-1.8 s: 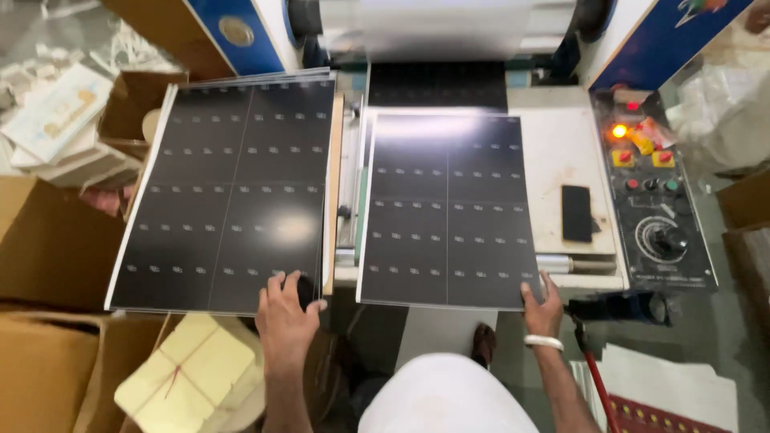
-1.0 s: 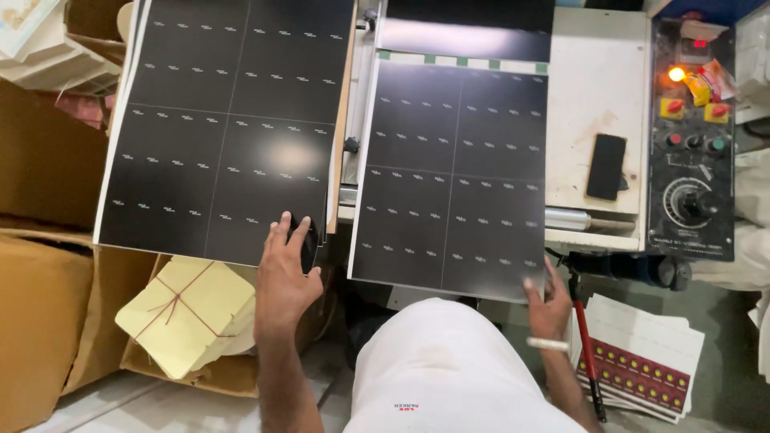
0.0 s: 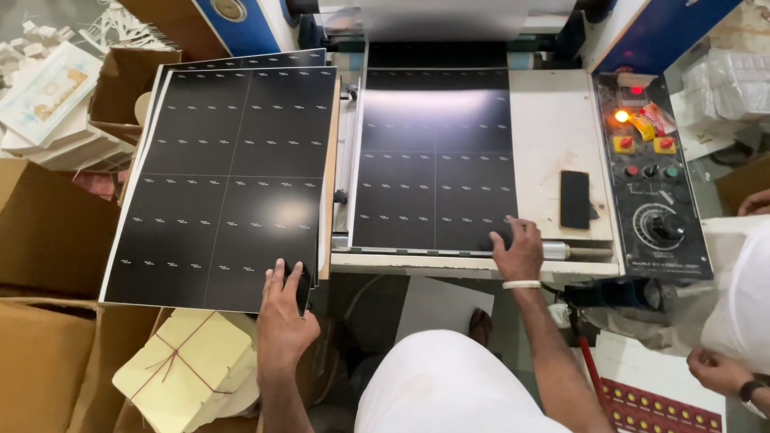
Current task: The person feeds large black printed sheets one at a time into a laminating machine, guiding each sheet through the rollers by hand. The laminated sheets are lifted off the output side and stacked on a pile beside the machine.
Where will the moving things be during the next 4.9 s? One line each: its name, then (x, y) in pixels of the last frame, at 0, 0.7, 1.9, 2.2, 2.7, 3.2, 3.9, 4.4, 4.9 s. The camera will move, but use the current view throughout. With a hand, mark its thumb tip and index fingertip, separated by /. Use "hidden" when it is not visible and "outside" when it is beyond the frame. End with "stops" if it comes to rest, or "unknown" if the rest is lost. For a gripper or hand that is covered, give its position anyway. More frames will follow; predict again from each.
large black printed sheet: (436, 155) (416, 84) (416, 84) (416, 84) (416, 84) (416, 84) hidden hidden hidden
large black printed sheet: (229, 177) (327, 199) (439, 184) (434, 213) (427, 198) (428, 174) (412, 77) stops
large black printed sheet: hidden (228, 165) (228, 165) (228, 165) (228, 165) (228, 165) (231, 165) (396, 192) (440, 185)
left hand: (303, 310)/(297, 265) (417, 293)/(407, 272) (283, 270)/(285, 262) (310, 291)/(306, 279) (305, 301)/(300, 272) (305, 302)/(298, 273) (305, 271)/(310, 263) (335, 286)/(300, 249) (306, 291)/(297, 259)
right hand: (493, 236)/(509, 219) (455, 260)/(458, 243) (513, 281)/(527, 259) (521, 314)/(535, 291) (512, 284)/(527, 257) (508, 252)/(525, 236) (442, 256)/(439, 245) (517, 255)/(521, 233) (521, 280)/(532, 260)

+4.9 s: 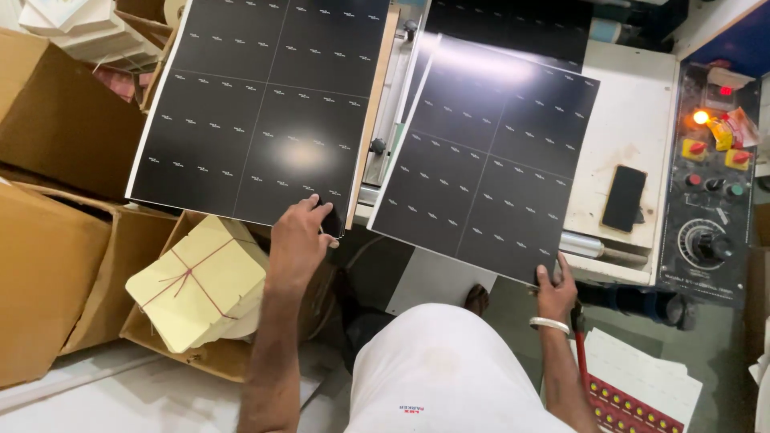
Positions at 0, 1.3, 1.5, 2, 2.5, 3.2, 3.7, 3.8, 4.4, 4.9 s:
large black printed sheet: (487, 154) (477, 167) (483, 157) (492, 127) (566, 16) stops
large black printed sheet: (266, 83) (266, 83) (266, 83) (266, 83) (267, 79) (491, 144) (485, 158) (486, 155) (472, 186) (480, 162)
left hand: (330, 237)/(326, 203) (329, 237)/(326, 210) (330, 238)/(326, 211) (330, 238)/(325, 211) (296, 200)/(297, 189) (343, 239)/(329, 195) (329, 221)/(329, 201) (334, 224)/(328, 203) (337, 231)/(325, 202) (337, 232)/(325, 203)
right hand: (542, 269)/(558, 251) (539, 276)/(559, 259) (537, 264)/(557, 247) (537, 222)/(560, 214) (501, 236)/(520, 218) (552, 264)/(569, 241) (529, 268)/(553, 251) (533, 266)/(555, 249) (528, 303)/(548, 283) (539, 270)/(563, 246)

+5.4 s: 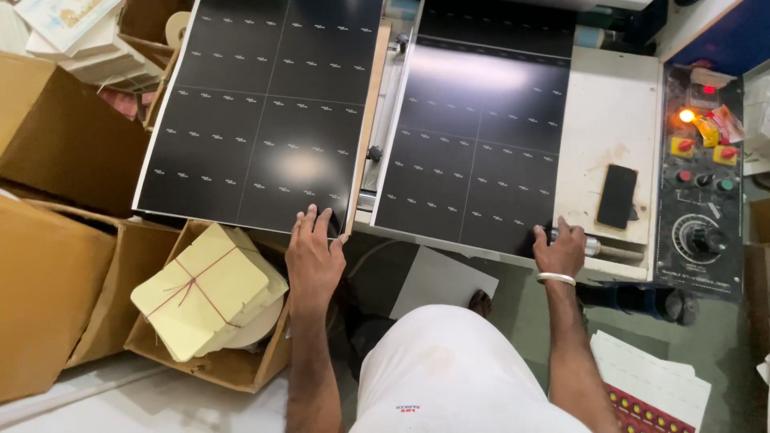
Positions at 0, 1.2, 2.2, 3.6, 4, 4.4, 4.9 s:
large black printed sheet: (476, 141) (508, 37) (508, 37) (508, 37) hidden hidden hidden
large black printed sheet: (266, 95) (487, 149) (473, 169) (509, 138) (507, 31) stops
left hand: (338, 238)/(324, 210) (344, 219)/(325, 196) (332, 236)/(328, 209) (325, 244)/(318, 218) (319, 235)/(311, 210) (327, 231)/(321, 210) (304, 200)/(307, 194)
right hand: (536, 231)/(559, 220) (550, 264)/(567, 241) (530, 285)/(548, 265) (522, 223)/(532, 207) (474, 262)/(473, 250) (423, 267)/(423, 254) (422, 255)/(419, 244)

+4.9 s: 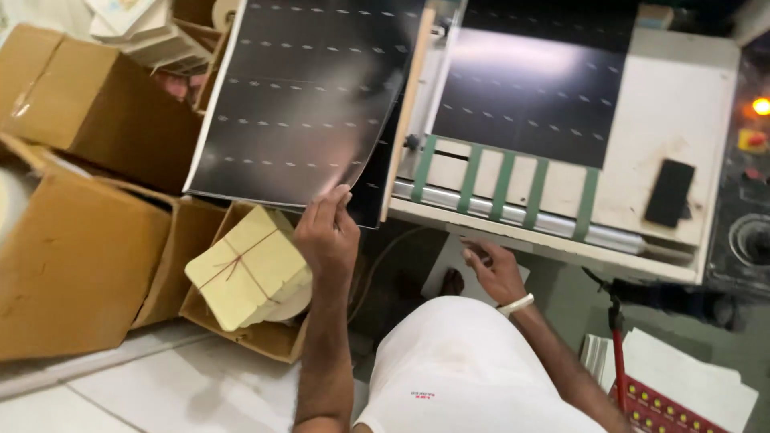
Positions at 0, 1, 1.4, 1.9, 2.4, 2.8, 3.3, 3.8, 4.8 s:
large black printed sheet: (307, 84) (530, 156) (525, 163) (528, 144) (526, 134) (615, 31) stops
large black printed sheet: (375, 180) (375, 180) (375, 180) (375, 180) (375, 180) (340, 110) (515, 137) (526, 150) (512, 191)
left hand: (353, 200)/(355, 193) (373, 241)/(360, 204) (368, 232)/(361, 205) (365, 232)/(359, 206) (363, 233)/(353, 209) (433, 235)/(433, 233) (383, 230)/(362, 190) (363, 220)/(366, 200) (374, 230)/(358, 199)
right hand: (466, 255)/(463, 243) (580, 266)/(601, 252) (574, 283)/(596, 263) (579, 252)/(604, 229) (577, 216)/(600, 204) (498, 235)/(488, 223) (600, 255)/(614, 233) (582, 261)/(598, 250) (567, 312)/(588, 292)

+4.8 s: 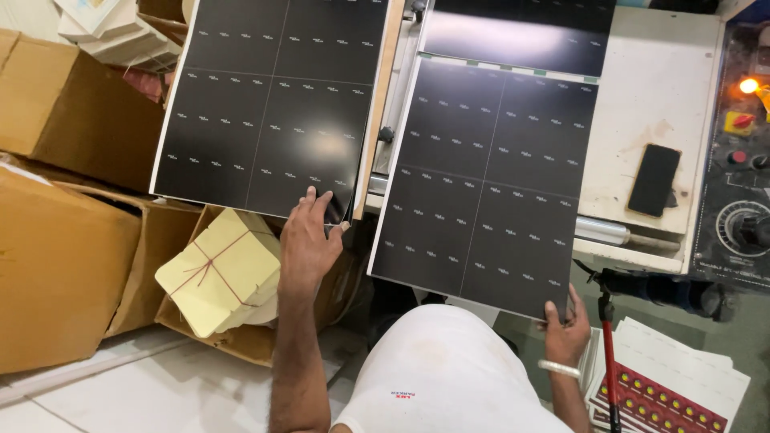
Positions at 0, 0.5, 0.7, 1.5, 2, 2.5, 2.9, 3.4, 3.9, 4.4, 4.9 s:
large black printed sheet: (484, 180) (495, 145) (492, 134) outside outside outside outside outside outside outside hidden
large black printed sheet: (272, 76) (272, 76) (272, 76) (343, 125) (509, 144) (503, 142) (495, 166) (492, 171) (505, 148) (508, 118) outside
large black printed sheet: hidden hidden hidden (275, 72) (275, 72) (275, 72) (275, 72) (275, 72) (275, 72) (275, 72) (320, 104)
left hand: (342, 224)/(325, 192) (344, 225)/(326, 193) (344, 226)/(322, 193) (437, 259)/(438, 244) (341, 229)/(336, 194) (339, 214)/(335, 188) (340, 219)/(335, 190) (339, 222)/(333, 193) (339, 222)/(336, 193) (343, 220)/(337, 193) (423, 230)/(429, 221)
right hand: (548, 303)/(571, 283) (562, 252)/(586, 232) (558, 232)/(585, 215) (473, 222)/(473, 210) (562, 261)/(588, 242) (557, 257)/(582, 239) (550, 289)/(575, 267) (548, 298)/(570, 277) (561, 264)/(585, 241) (566, 208)/(595, 196) (463, 215)/(450, 211)

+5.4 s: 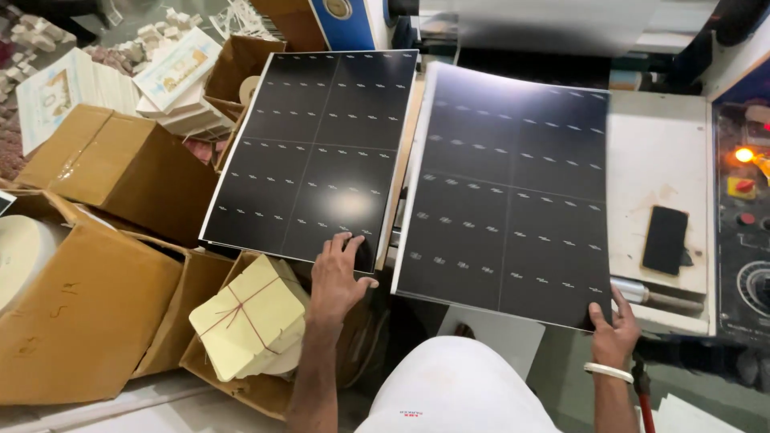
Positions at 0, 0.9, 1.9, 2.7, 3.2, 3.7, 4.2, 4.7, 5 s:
large black printed sheet: (511, 188) (508, 206) (504, 217) (513, 188) (536, 84) stops
large black printed sheet: (314, 144) (314, 144) (314, 144) (317, 151) (393, 197) (516, 211) (506, 202) (513, 203) (502, 225)
left hand: (376, 280)/(361, 236) (363, 260)/(363, 252) (368, 281)/(364, 252) (346, 254)/(344, 243) (443, 290)/(438, 275) (368, 275)/(359, 240) (361, 265)/(358, 241) stops
right hand: (590, 305)/(609, 283) (572, 319)/(594, 302) (573, 331)/(596, 307) (544, 271)/(557, 260) (512, 272)/(516, 258) (576, 322)/(598, 306) (569, 315)/(593, 298) (568, 325)/(592, 305) (566, 351)/(590, 330)

